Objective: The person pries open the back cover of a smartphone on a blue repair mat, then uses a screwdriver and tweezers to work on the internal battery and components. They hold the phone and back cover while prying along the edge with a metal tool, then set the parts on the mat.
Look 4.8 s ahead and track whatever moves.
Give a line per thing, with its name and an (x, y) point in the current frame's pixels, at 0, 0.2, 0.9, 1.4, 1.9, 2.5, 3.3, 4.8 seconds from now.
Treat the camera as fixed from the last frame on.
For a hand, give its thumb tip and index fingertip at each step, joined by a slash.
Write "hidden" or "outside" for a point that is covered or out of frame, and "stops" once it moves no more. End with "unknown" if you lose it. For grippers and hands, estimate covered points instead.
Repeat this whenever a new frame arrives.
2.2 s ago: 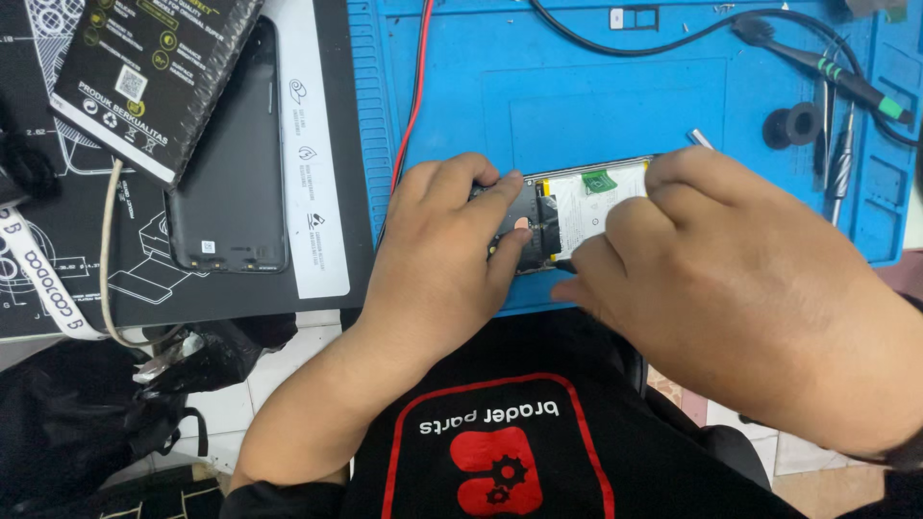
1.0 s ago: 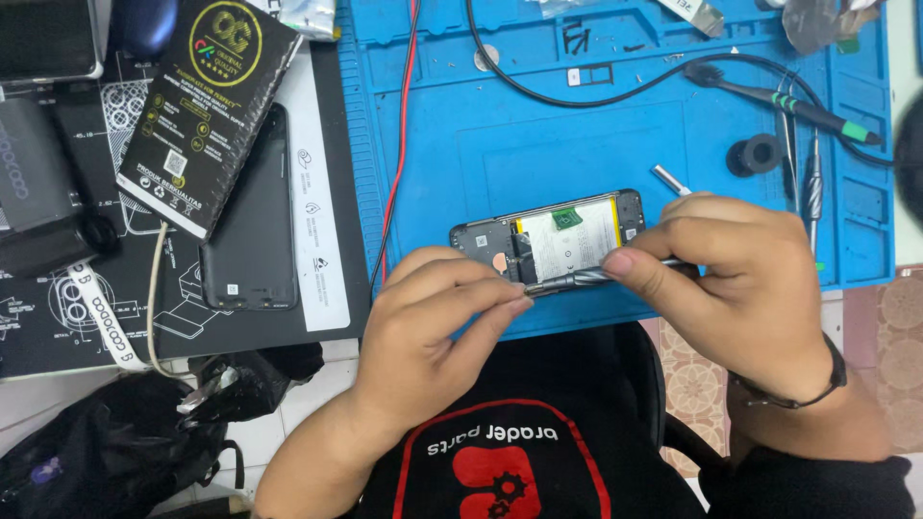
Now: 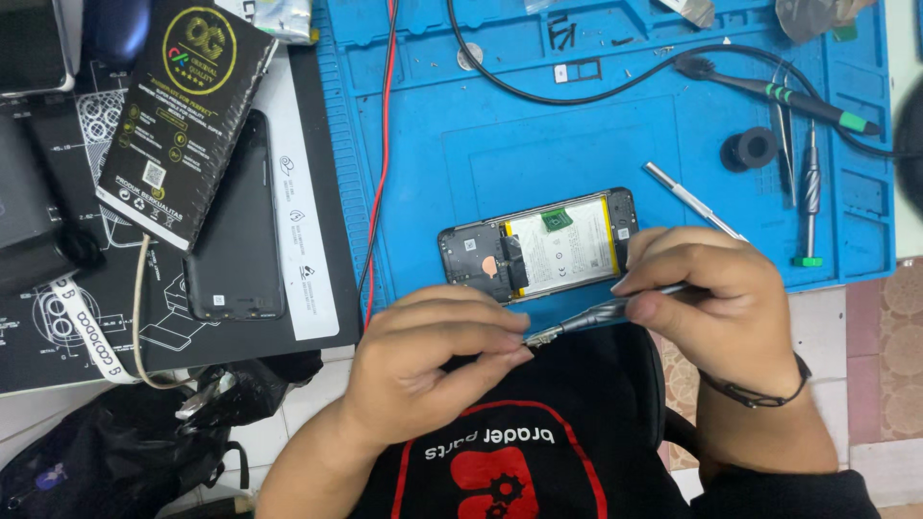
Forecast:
silver precision screwdriver with black cap: (606, 311) (726, 241) (667, 183) (641, 179) (639, 183) (623, 188) hidden (652, 285)
left hand: (524, 366)/(516, 324) (527, 337)/(499, 251) (547, 363)/(552, 286) (547, 364)/(554, 285) (550, 364)/(554, 286) (550, 363)/(553, 288) (536, 359)/(544, 282) (541, 313)/(535, 289)
right hand: (626, 307)/(637, 284) (713, 256)/(743, 226) (677, 201)/(700, 180) (657, 198)/(679, 174) (664, 201)/(682, 178) (637, 193)/(677, 155) (633, 197)/(697, 145) (664, 309)/(700, 262)

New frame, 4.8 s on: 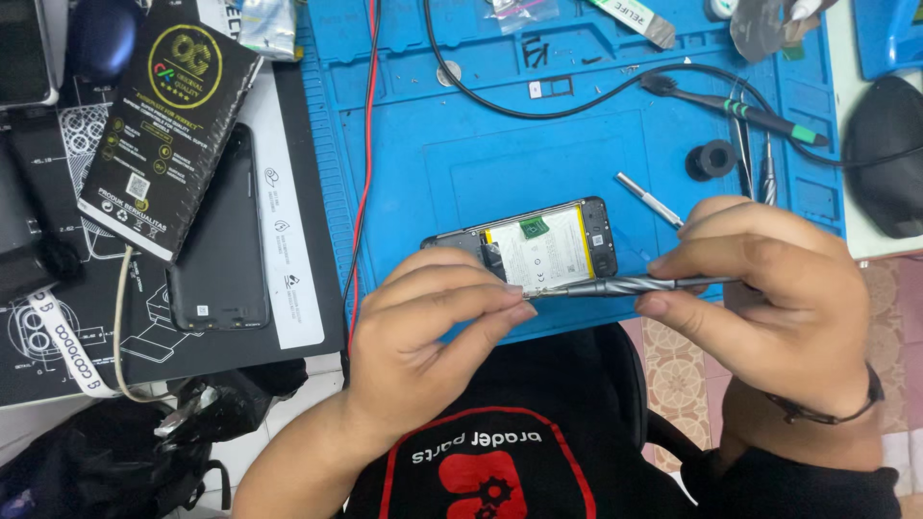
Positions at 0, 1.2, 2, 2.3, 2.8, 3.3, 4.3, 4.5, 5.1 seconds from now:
silver precision screwdriver with black cap: (627, 287) (694, 273) (628, 275) (628, 276) (621, 274) (626, 274) (662, 316) (653, 317) (649, 320)
left hand: (522, 316)/(516, 293) (579, 366)/(592, 281) (577, 358)/(587, 278) (574, 361)/(584, 279) (561, 359)/(567, 273) (567, 363)/(568, 271) (566, 331)/(557, 312) (560, 345)/(553, 309) (541, 342)/(544, 312)
right hand: (639, 309)/(670, 264) (715, 296)/(735, 274) (659, 304)/(652, 264) (654, 313)/(664, 271) (636, 302)/(680, 273) (641, 308)/(678, 276) (675, 345)/(710, 301) (663, 342)/(690, 299) (664, 334)/(685, 299)

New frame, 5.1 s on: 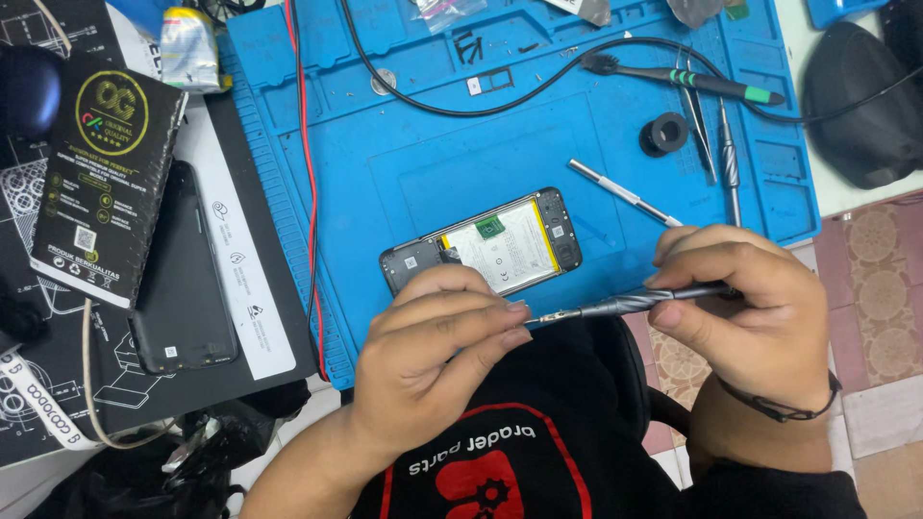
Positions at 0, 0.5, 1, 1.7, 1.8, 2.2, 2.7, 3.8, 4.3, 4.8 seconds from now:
silver precision screwdriver with black cap: (630, 303) (624, 305) (655, 292) (614, 268) (594, 271) (577, 270) hidden (568, 268) (530, 313) (542, 318)
left hand: (519, 340)/(518, 311) (516, 344)/(520, 322) (508, 358)/(424, 233) (478, 307)/(439, 217) (478, 306)/(440, 218) (474, 306)/(431, 222) (471, 306)/(429, 230) (470, 310)/(434, 249) (467, 325)/(462, 305) (453, 343)/(446, 327)
right hand: (646, 315)/(663, 277) (639, 318)/(659, 287) (679, 308)/(702, 267) (639, 298)/(645, 270) (644, 313)/(626, 274) (607, 293)/(585, 233) (594, 296)/(612, 268) (598, 289)/(603, 271) (544, 344)/(562, 307) (554, 340)/(567, 306)

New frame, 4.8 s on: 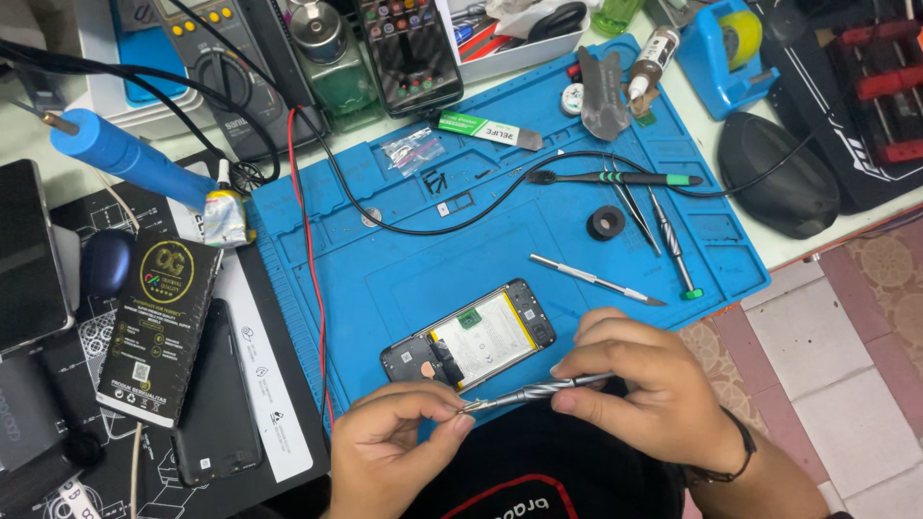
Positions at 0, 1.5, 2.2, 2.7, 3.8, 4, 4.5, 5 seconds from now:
silver precision screwdriver with black cap: (541, 391) (609, 265) (562, 263) (548, 272) (590, 272) (591, 331) (565, 367) (522, 387)
left hand: (465, 425)/(455, 410) (484, 402)/(409, 309) (488, 398)/(427, 317) (488, 398)/(426, 317) (486, 389)/(425, 324) (508, 397)/(484, 360) (482, 420)/(466, 407) (442, 456)/(425, 441)
right hand: (556, 411)/(562, 376) (633, 278)/(639, 254) (588, 274)/(586, 255) (567, 264)/(581, 229) (602, 297)/(599, 257) (604, 347)/(601, 307) (580, 384)/(584, 339) (544, 377)/(551, 357)

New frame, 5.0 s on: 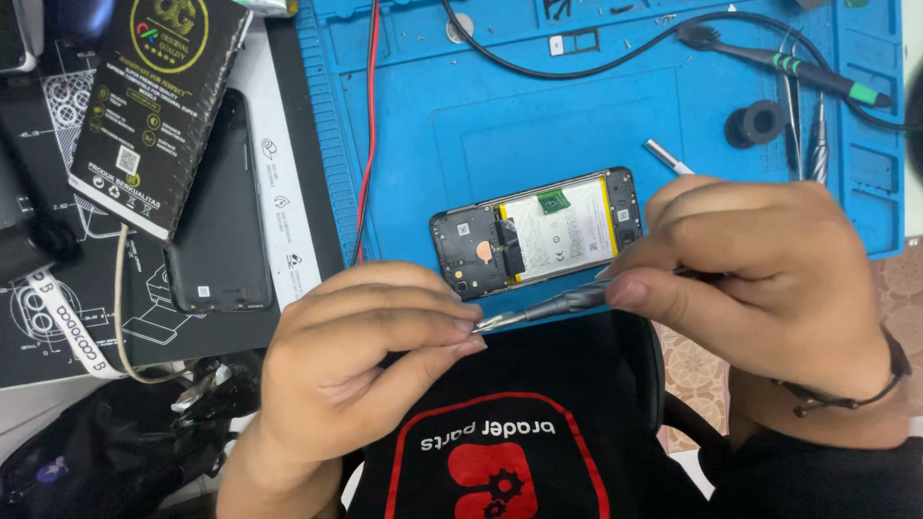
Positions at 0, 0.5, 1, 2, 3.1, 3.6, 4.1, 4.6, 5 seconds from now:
silver precision screwdriver with black cap: (577, 300) (545, 289) (552, 269) hidden (465, 209) (505, 126) (484, 129) stops
black phone back cover: (221, 211) (221, 211) (221, 211) (221, 211) (221, 211) (221, 211) (256, 204) (279, 210) (347, 267)
left hand: (469, 349)/(459, 330) (449, 353)/(430, 334) (475, 339)/(389, 191) (492, 300)/(398, 180) (506, 298)/(429, 182) (266, 250)/(207, 225) (301, 232)/(207, 176) (307, 236)/(300, 219) (373, 304)/(358, 300)
right hand: (609, 296)/(622, 276) (586, 287)/(586, 265) (600, 267)/(600, 228) (504, 227)/(483, 179) (554, 205)/(554, 181) (550, 135)/(540, 115) (371, 225)/(330, 215) (379, 286)/(367, 274) (452, 231)/(430, 180)

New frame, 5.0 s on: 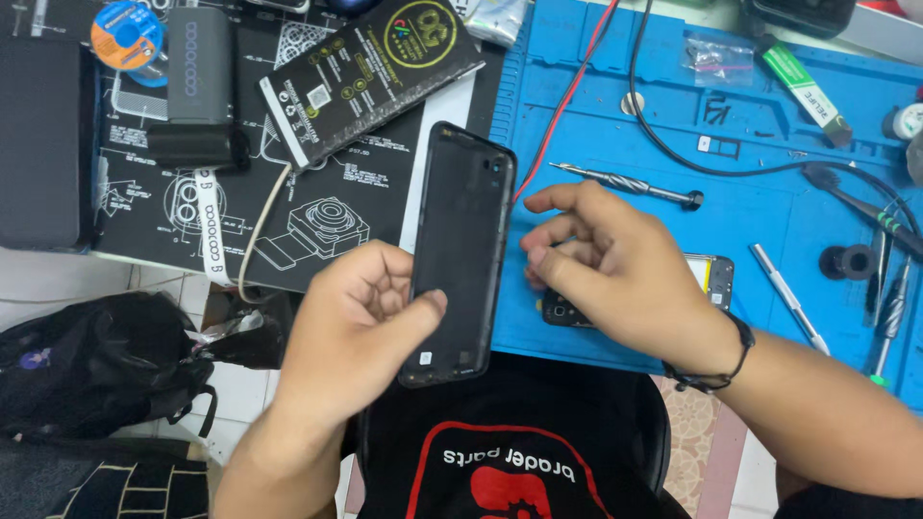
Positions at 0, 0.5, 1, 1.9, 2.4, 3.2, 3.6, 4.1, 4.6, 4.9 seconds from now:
black phone back cover: (457, 255) (578, 300) (582, 315) (580, 317) (589, 316) (582, 319) (617, 326) (617, 334) (592, 321) (591, 328)
left hand: (441, 300)/(430, 291) (531, 399)/(548, 296) (530, 413)/(554, 318) (531, 430)/(553, 328) (548, 447)/(559, 334) (541, 441)/(550, 336) (577, 452)/(574, 343) (578, 454)/(576, 344) (553, 450)/(560, 340) (551, 447)/(561, 342)
right hand: (537, 260)/(530, 210) (596, 294)/(598, 240) (600, 293)/(602, 272) (606, 293)/(612, 250) (609, 286)/(615, 242) (605, 293)/(607, 250) (595, 303)/(610, 266) (599, 302)/(611, 278) (606, 303)/(623, 264) (599, 313)/(612, 286)

